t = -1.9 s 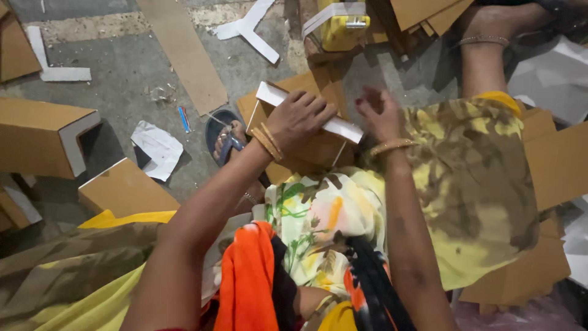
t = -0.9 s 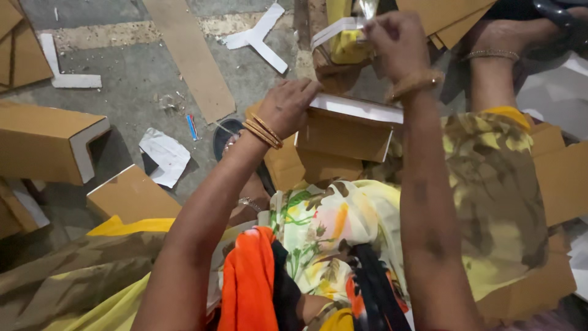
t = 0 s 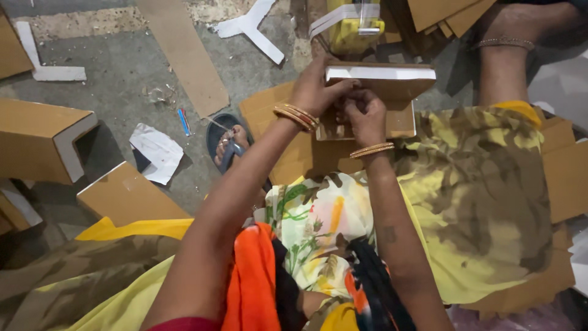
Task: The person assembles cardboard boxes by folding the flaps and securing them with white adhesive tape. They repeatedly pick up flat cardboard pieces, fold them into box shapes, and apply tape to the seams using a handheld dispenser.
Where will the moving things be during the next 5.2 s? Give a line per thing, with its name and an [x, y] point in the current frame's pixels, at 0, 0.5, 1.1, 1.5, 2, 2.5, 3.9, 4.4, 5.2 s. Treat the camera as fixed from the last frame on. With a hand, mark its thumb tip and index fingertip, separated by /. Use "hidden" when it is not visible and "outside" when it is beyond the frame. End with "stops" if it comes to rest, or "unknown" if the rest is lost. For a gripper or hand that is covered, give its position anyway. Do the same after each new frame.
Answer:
cardboard-covered foam corner piece: [372, 99] [375, 115] [370, 124] [367, 132] [369, 145] [367, 144] [521, 94] outside outside
left hand: [349, 85]/[334, 63] [335, 100]/[334, 59] [332, 115]/[336, 71] [322, 117]/[340, 87] [318, 132]/[333, 104] [332, 135]/[323, 111] [326, 120]/[316, 90] [326, 129]/[321, 90] [325, 126]/[321, 90]
right hand: [345, 97]/[345, 94] [355, 56]/[386, 14] [356, 59]/[396, 9] [348, 74]/[383, 26] [337, 96]/[340, 76] [342, 106]/[335, 89] [489, 118]/[514, 96] [357, 182]/[377, 127] [548, 187]/[563, 190]

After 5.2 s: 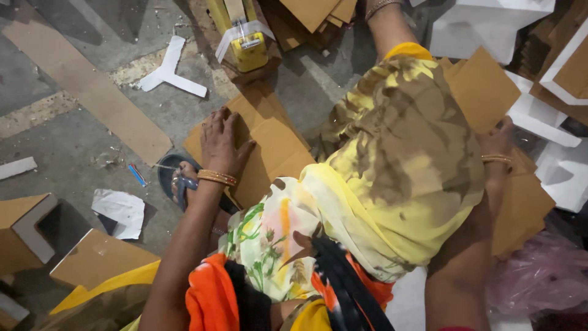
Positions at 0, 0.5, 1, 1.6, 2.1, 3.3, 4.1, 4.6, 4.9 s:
bundle of narrow cardboard sheets: hidden hidden hidden [484, 155] [479, 150] [331, 55] [329, 50] [322, 61] [322, 61]
loose rectangular cardboard sheet: [482, 90] [482, 90] [482, 90] [471, 84] [468, 68] [445, 61] stops
left hand: [252, 143]/[234, 113] [251, 145]/[234, 116] [251, 147]/[233, 116] [250, 144]/[235, 113] [251, 145]/[237, 115] [250, 145]/[234, 115] [247, 146]/[231, 114] [233, 144]/[209, 114] [241, 148]/[210, 115]
right hand: [472, 122]/[489, 120] [463, 130]/[477, 130] [452, 134]/[465, 131] [453, 115]/[465, 113] [453, 120]/[465, 114] [347, 69]/[360, 55] [340, 67]/[367, 47] [282, 165]/[294, 141] [283, 158]/[294, 141]

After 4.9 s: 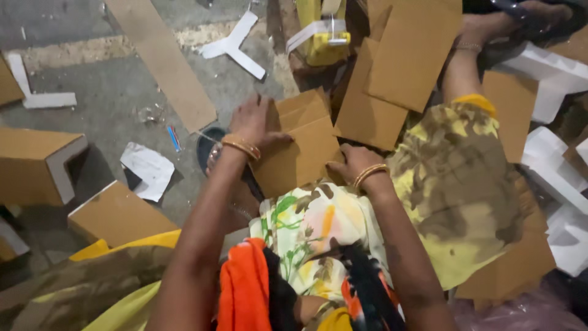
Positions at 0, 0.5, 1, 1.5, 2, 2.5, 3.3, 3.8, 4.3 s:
small pile of creased cardboard sheets: [296, 143] [302, 138] [292, 127] stops
bundle of narrow cardboard sheets: [400, 74] [415, 54] [413, 63] [390, 72] [402, 74] [383, 63] [376, 77] [382, 76] [391, 63]
stack of wide creased cardboard sheets: [397, 18] [397, 18] [397, 18] [397, 18] [397, 18] [397, 18] outside outside [493, 23]
left hand: [291, 138]/[270, 97] [317, 109]/[310, 83] [366, 86]/[342, 55] [362, 69]/[342, 58] [354, 89]/[353, 43] [354, 87]/[344, 68] [347, 100]/[338, 90] [356, 91]/[338, 97] [366, 82]/[356, 64]
right hand: [330, 160]/[342, 146] [450, 50]/[474, 41] [437, 74]/[472, 58] [395, 81]/[404, 87] [406, 86]/[430, 68] [451, 40]/[445, 31] outside [532, 1]/outside [492, 58]/[483, 56]

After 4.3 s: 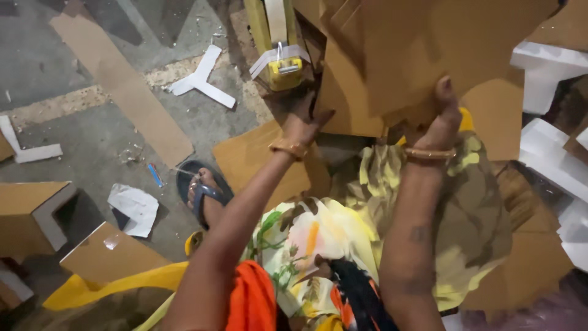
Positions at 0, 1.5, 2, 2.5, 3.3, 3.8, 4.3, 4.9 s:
stack of wide creased cardboard sheets: [441, 51] [240, 161] [241, 152] [250, 159] [253, 192] [251, 197] [254, 175] [270, 173]
left hand: [331, 114]/[320, 96] [236, 154]/[222, 130] [232, 153]/[224, 132] [234, 146]/[230, 130] [233, 189]/[225, 174] [231, 187]/[210, 157] [243, 141]/[225, 120] [258, 141]/[241, 116]
right hand: [445, 86]/[437, 84] [292, 160]/[291, 147] [295, 162]/[294, 151] [316, 148]/[315, 136] [307, 176]/[312, 156] [297, 184]/[305, 157] [297, 163]/[307, 146] [311, 162]/[324, 150]

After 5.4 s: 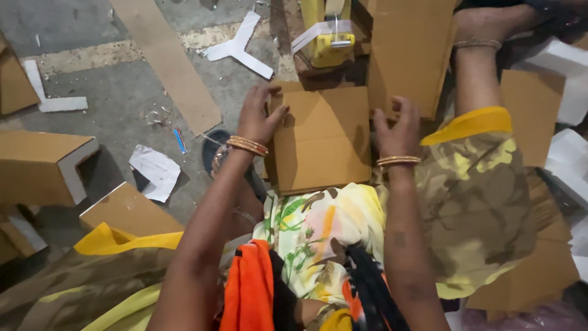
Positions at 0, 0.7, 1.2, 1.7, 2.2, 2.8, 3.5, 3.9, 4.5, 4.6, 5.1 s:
stack of wide creased cardboard sheets: [322, 138] [317, 142] [311, 122] stops
white L-shaped foam piece: hidden hidden outside outside [335, 153] [310, 163] [316, 158] [322, 133] [327, 133] stops
left hand: [284, 109]/[275, 90] [290, 104]/[285, 84] outside outside [270, 88]/[270, 88] [277, 114]/[284, 98] [308, 146]/[321, 130] [315, 120]/[323, 101] [322, 128]/[316, 112] stops
right hand: [374, 109]/[393, 97] [343, 121]/[360, 102] [342, 111]/[361, 97] [344, 94]/[386, 61] [367, 159]/[374, 133] [348, 157]/[344, 139] [349, 148]/[358, 121] [340, 128]/[358, 95] [400, 104]/[418, 82] [385, 113]/[416, 87] [383, 121]/[411, 88]

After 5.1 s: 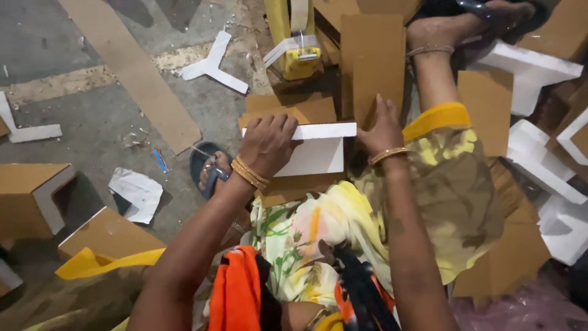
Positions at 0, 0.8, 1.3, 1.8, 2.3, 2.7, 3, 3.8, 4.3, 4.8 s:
white L-shaped foam piece: [305, 147] [269, 167] [308, 137] [306, 132] [299, 127] [298, 126] [292, 122] [281, 117] stops
single narrow cardboard sheet: [377, 74] [316, 149] [288, 168] [299, 162] [295, 157] [293, 155] [288, 153] [288, 149] stops
left hand: [299, 141]/[291, 126] [289, 134]/[286, 125] [301, 150]/[294, 129] [280, 140]/[286, 125] [260, 144]/[261, 119] [260, 143]/[256, 123] [262, 128]/[267, 112] [270, 121]/[270, 114] stops
right hand: [357, 129]/[380, 96] [335, 180]/[329, 160] [301, 190]/[292, 162] [329, 156]/[344, 132] [326, 131]/[335, 116] [318, 135]/[329, 120] [318, 133]/[322, 113] [316, 111]/[316, 110] [316, 122]/[328, 115] [328, 104]/[333, 64]

